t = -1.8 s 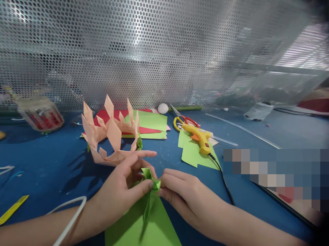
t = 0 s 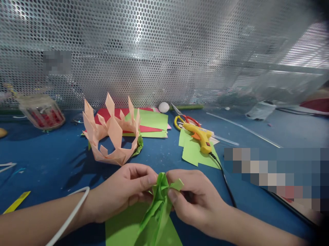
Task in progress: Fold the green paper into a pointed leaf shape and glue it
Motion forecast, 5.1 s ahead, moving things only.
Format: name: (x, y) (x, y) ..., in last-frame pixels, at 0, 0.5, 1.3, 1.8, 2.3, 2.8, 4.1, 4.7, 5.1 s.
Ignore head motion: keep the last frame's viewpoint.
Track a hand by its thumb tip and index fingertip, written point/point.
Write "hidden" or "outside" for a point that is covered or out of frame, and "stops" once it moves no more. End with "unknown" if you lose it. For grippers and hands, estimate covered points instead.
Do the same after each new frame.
folded green paper leaf: (161, 196) (158, 203) (159, 198) (158, 177) (158, 178) (158, 179) (149, 166) (146, 163) (146, 162)
yellow hot glue gun: (200, 134) (200, 134) (200, 134) (200, 134) (200, 134) (200, 134) (194, 124) (198, 129) (188, 145)
left hand: (164, 178)/(157, 188) (172, 188)/(156, 196) (167, 184)/(153, 193) (167, 168)/(155, 176) (165, 174)/(152, 176) (160, 179)/(152, 163) (156, 164)/(143, 172) (146, 160)/(141, 166) (146, 160)/(142, 168)
right hand: (167, 192)/(189, 205) (161, 197)/(180, 210) (162, 193)/(179, 203) (161, 173)/(165, 185) (158, 171)/(167, 173) (164, 172)/(174, 180) (191, 135)/(188, 134) (180, 143)/(194, 150) (175, 154)/(189, 161)

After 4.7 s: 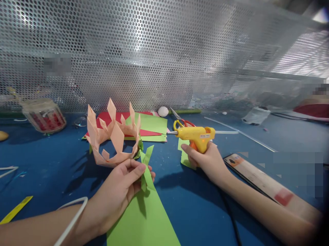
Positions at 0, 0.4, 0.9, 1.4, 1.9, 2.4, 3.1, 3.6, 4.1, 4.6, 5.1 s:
yellow hot glue gun: (197, 135) (187, 149) (186, 151) (186, 151) (187, 149) (184, 154) (185, 154) (187, 150) (189, 147) (188, 146) (185, 155)
left hand: (147, 164)/(142, 170) (147, 164)/(143, 172) (153, 168)/(143, 173) (146, 165)/(143, 172) (153, 164)/(143, 172) (146, 163)/(144, 170) (143, 163)/(144, 168) stops
right hand: (180, 147)/(193, 155) (175, 158)/(188, 165) (174, 156)/(185, 164) (174, 155)/(183, 164) (175, 154)/(183, 162) (179, 160)/(188, 165) (183, 161)/(188, 164) (184, 158)/(190, 165) (175, 152)/(190, 164) (179, 153)/(188, 163) (182, 161)/(185, 165)

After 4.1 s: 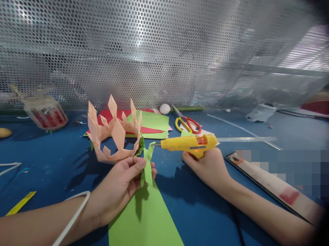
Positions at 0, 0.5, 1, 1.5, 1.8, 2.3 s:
yellow hot glue gun: (191, 143) (190, 143) (188, 152) (189, 149) (191, 145) (188, 153)
right hand: (177, 149)/(192, 161) (180, 150)/(190, 160) (184, 158)/(187, 162) (184, 154)/(189, 161) (177, 150)/(190, 161) (183, 156)/(188, 159)

